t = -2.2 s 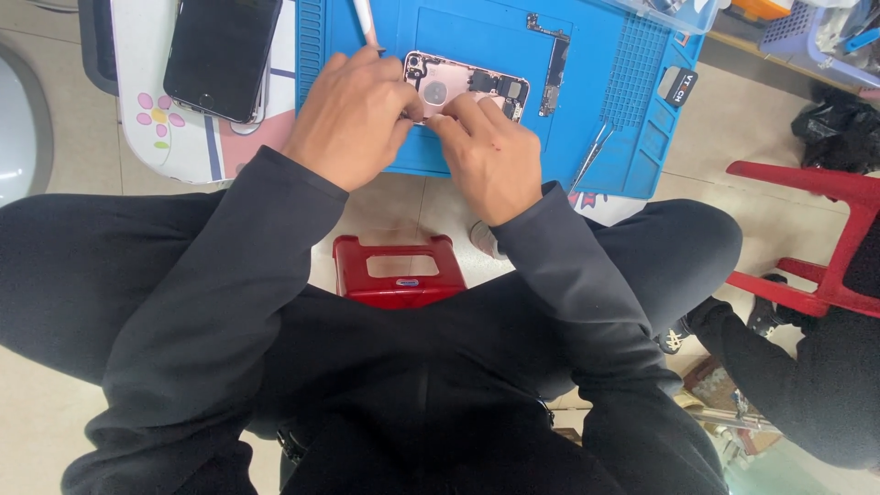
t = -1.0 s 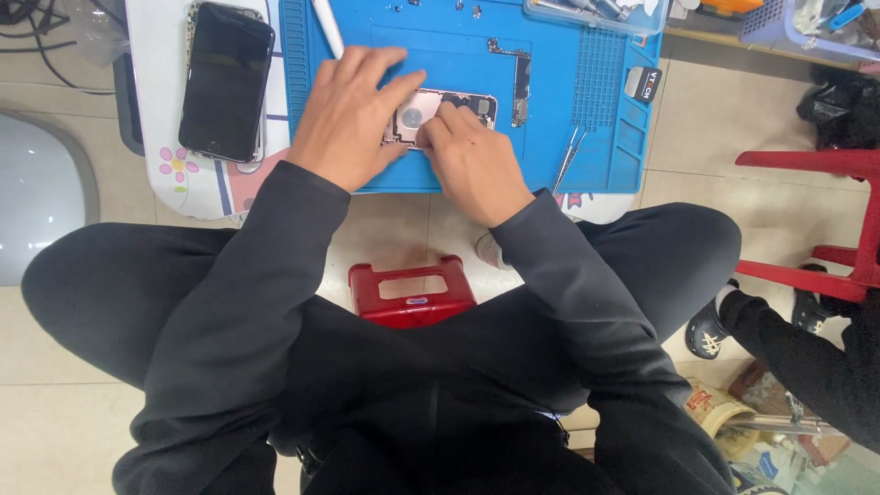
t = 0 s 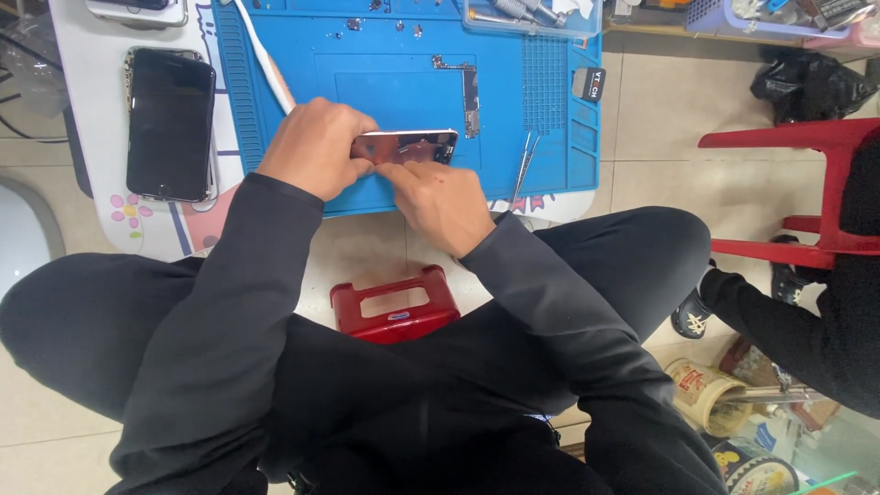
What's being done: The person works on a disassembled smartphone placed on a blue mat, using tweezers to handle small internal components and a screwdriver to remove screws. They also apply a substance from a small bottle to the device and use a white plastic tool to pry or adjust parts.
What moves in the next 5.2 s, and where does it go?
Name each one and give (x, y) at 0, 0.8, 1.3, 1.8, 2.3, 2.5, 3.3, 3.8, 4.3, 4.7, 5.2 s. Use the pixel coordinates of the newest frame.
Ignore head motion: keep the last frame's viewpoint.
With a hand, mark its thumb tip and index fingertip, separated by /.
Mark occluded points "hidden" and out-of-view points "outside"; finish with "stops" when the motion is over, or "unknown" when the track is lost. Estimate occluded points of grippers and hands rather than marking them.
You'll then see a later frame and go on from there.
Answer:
rose gold phone housing: (401, 148) (412, 124) (412, 125) (404, 118) (408, 122) (406, 121) (408, 124) (407, 121) (412, 125) stops
metal tweezers: (524, 166) (520, 167) (575, 154) (572, 150) (575, 110) (575, 103) (570, 100) (568, 113) (450, 146) (441, 143) (443, 142)
left hand: (365, 166)/(366, 152) (370, 139)/(381, 128) (372, 142)/(382, 124) (370, 143)/(380, 118) (366, 140)/(381, 119) (367, 140)/(379, 124) (366, 137)/(383, 118) stops
right hand: (402, 182)/(384, 169) (539, 162)/(522, 161) (553, 157)/(554, 149) (547, 153)/(547, 154) (550, 109)/(548, 107) (551, 103)/(547, 103) (547, 100)/(545, 102) (545, 108)/(538, 110) (424, 146)/(420, 150) (417, 142)/(411, 146) (418, 143)/(414, 145)

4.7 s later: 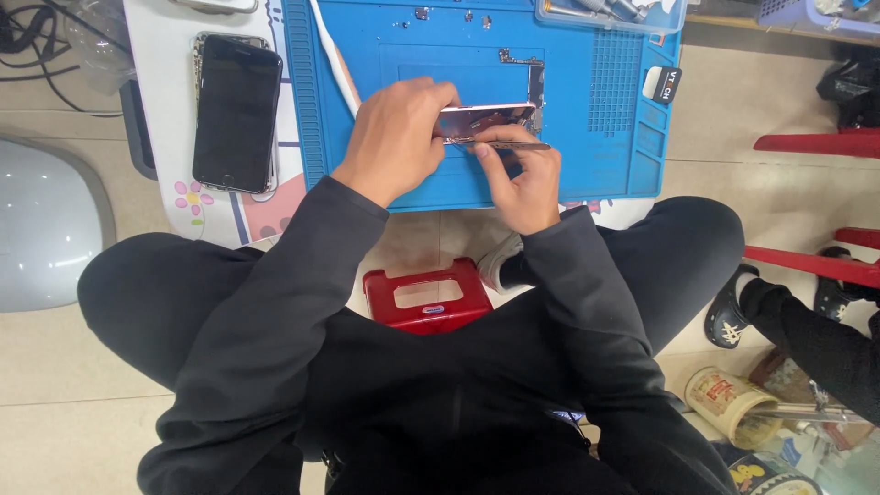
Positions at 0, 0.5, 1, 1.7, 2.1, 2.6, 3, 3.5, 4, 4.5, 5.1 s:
metal tweezers: (507, 144) (510, 144) (509, 143) (508, 145) (510, 146) (492, 168) (491, 173) (507, 162) (499, 155) (499, 154) (498, 161)
right hand: (483, 143)/(474, 145) (484, 144)/(478, 145) (483, 143)/(475, 147) (483, 145)/(473, 149) (483, 145)/(475, 147) (470, 156)/(464, 157) (467, 158)/(464, 160) (484, 151)/(478, 151) (479, 151)/(473, 147) (477, 150)/(474, 145) (479, 159)/(473, 155)

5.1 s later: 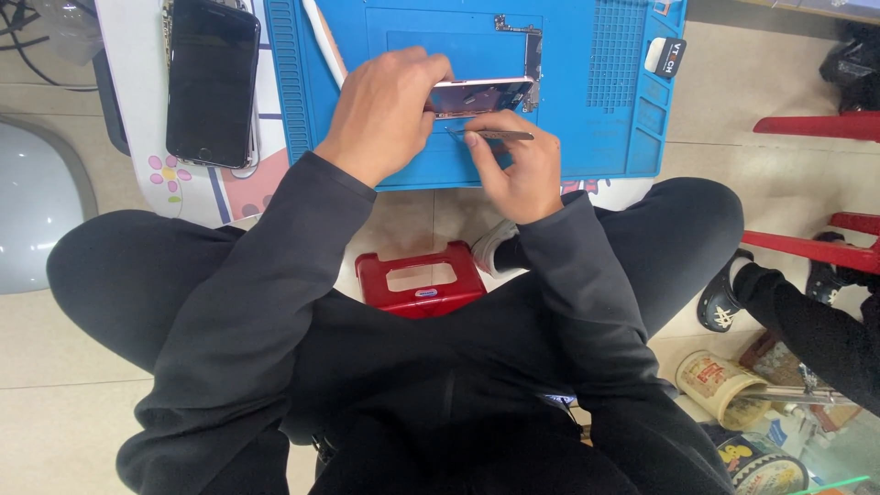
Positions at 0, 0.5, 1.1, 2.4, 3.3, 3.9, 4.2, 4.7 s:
metal tweezers: (492, 135) (492, 123) (490, 126) (520, 127) (500, 135) (500, 139) (506, 138) (506, 144)
left hand: (426, 107)/(440, 83) (421, 103)/(440, 86) (430, 120)/(465, 61) (436, 110)/(426, 112) (409, 104)/(410, 126) stops
right hand: (472, 133)/(466, 128) (472, 121)/(466, 115) (479, 121)/(471, 116) (494, 125)/(489, 119) (479, 134)/(473, 130) (477, 137)/(470, 135) (480, 137)/(473, 135) (481, 141)/(476, 141)

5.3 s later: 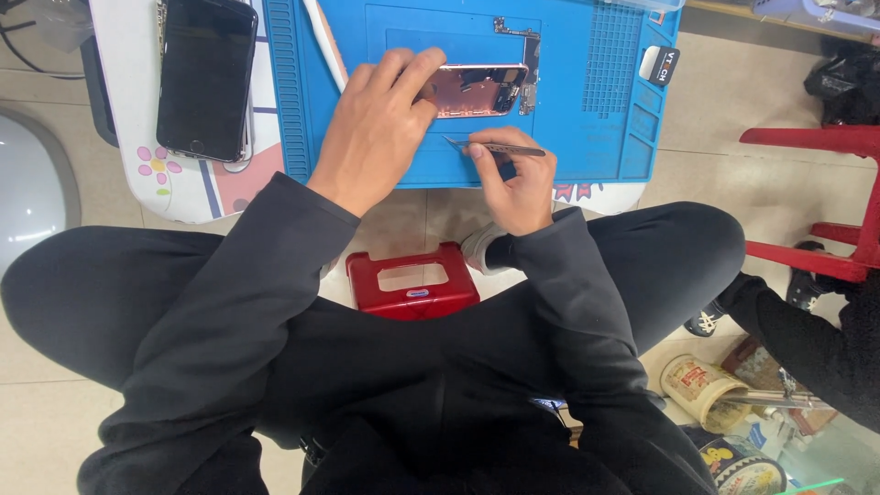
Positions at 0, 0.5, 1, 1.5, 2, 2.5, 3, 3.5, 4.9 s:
metal tweezers: (499, 147) (499, 147) (503, 146) (488, 129) (495, 146) (490, 168) (491, 168) (495, 154) (461, 145)
right hand: (475, 144)/(470, 140) (473, 144)/(469, 138) (479, 140)/(473, 136) (470, 124)/(462, 121) (485, 143)/(475, 138) (476, 164)/(473, 158) (477, 163)/(471, 159) (483, 143)/(475, 139) (466, 127)/(456, 128)

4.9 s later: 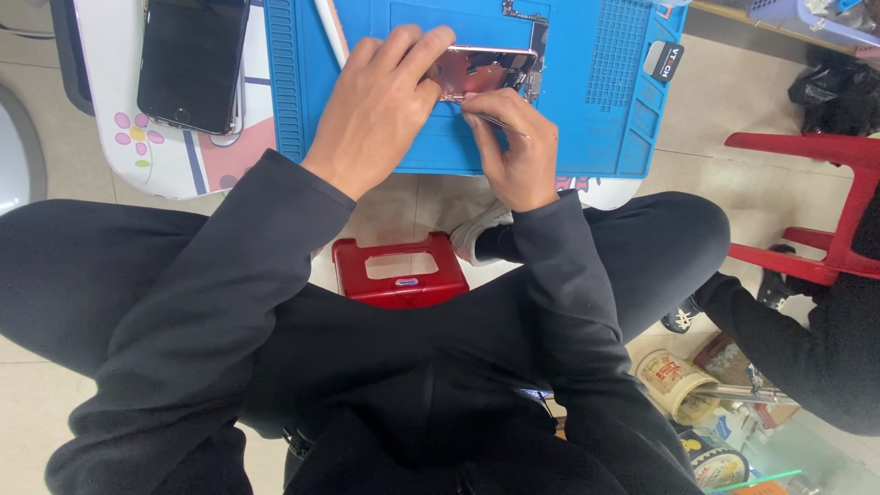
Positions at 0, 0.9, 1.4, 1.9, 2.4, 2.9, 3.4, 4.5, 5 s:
rose gold phone housing: (477, 74) (477, 76) (477, 78) (475, 76) (471, 75) (461, 77) (457, 76) stops
metal tweezers: (492, 120) (583, 159) (541, 176) stops
silver precision screwdriver: hidden hidden outside outside (542, 57) (485, 53) (478, 53) (470, 51) (478, 44)
right hand: (473, 111)/(463, 111) (595, 160)/(586, 138) outside outside (558, 36)/(555, 45) (476, 46)/(484, 53) (465, 46)/(477, 53) (454, 42)/(471, 46) (462, 35)/(479, 43)

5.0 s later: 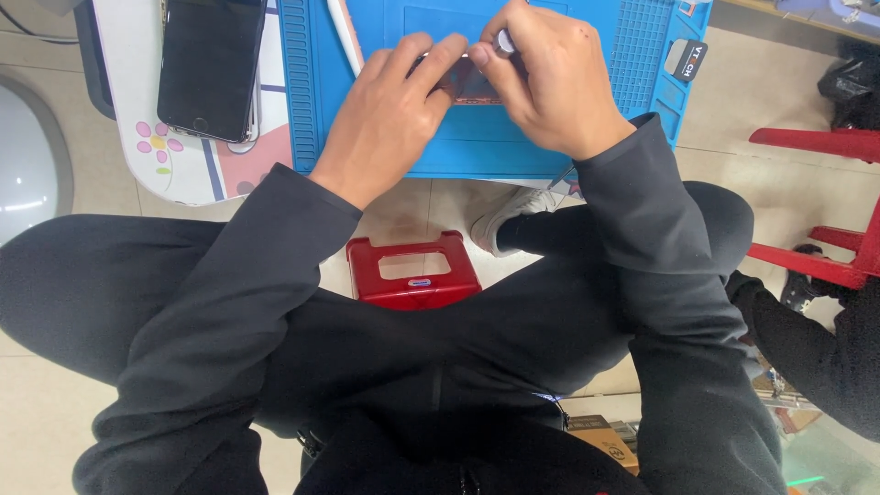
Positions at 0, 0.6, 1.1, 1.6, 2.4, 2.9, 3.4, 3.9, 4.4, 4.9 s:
silver precision screwdriver: (494, 51) (492, 52) (488, 51) (477, 37) (469, 27) (474, 27) (477, 26) (469, 36) (474, 36) (467, 41)
right hand: (478, 42)/(495, 50) (475, 44)/(492, 51) (469, 45)/(490, 49) (475, 29)/(474, 25) (458, 18)/(463, 20) (461, 22)/(463, 19) (475, 20)/(458, 16) (468, 27)/(451, 36) (464, 31)/(453, 18) (455, 32)/(448, 38)

